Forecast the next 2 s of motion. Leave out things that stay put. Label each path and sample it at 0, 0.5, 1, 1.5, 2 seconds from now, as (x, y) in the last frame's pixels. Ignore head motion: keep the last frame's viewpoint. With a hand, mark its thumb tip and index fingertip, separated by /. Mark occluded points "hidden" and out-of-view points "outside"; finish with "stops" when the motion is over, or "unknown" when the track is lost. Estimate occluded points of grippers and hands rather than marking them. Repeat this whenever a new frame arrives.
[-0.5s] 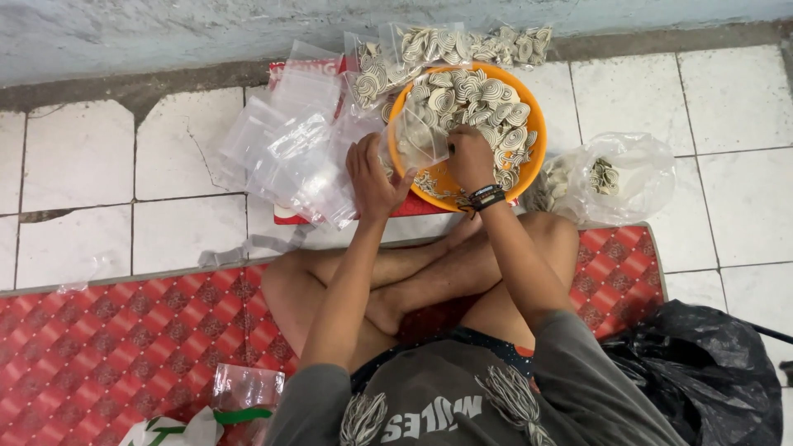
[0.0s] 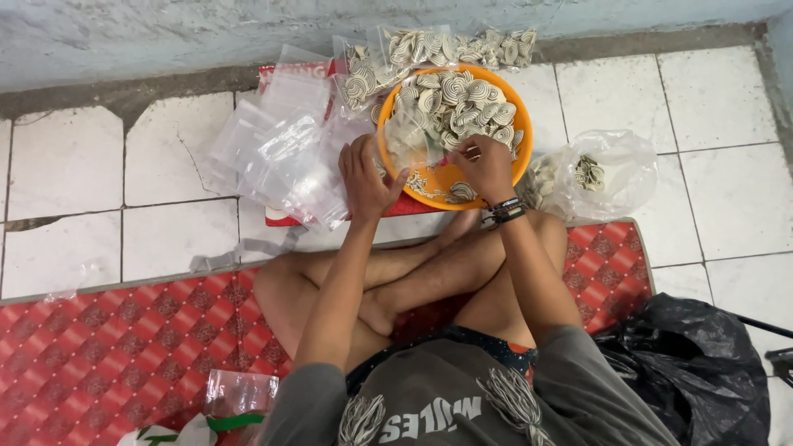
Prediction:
spiral-striped cracker: (462, 192) (462, 192) (457, 192) (482, 166) (483, 164)
right hand: (454, 156)/(461, 155) (453, 128)/(449, 124) (465, 185)/(462, 164) (478, 173)/(482, 164) (488, 168)/(490, 161)

